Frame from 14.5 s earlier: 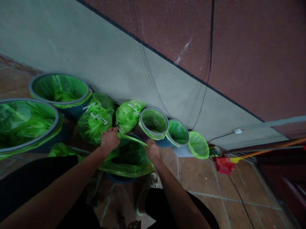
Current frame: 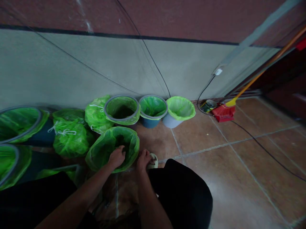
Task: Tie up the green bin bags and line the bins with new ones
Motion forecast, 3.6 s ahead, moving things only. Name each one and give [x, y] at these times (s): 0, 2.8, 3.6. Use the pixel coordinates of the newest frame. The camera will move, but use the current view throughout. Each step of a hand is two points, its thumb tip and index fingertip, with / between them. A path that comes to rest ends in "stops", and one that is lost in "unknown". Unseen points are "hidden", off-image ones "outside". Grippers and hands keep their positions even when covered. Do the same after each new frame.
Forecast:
green bin bag: [113, 149] [105, 152] [105, 152]
grey plastic bin ring: [122, 108] [122, 108] [125, 141]
left hand: [123, 153]/[124, 148] [92, 129]/[91, 125] [97, 127]/[101, 128]
right hand: [145, 150]/[141, 149] [124, 119]/[120, 120] [140, 143]/[146, 138]

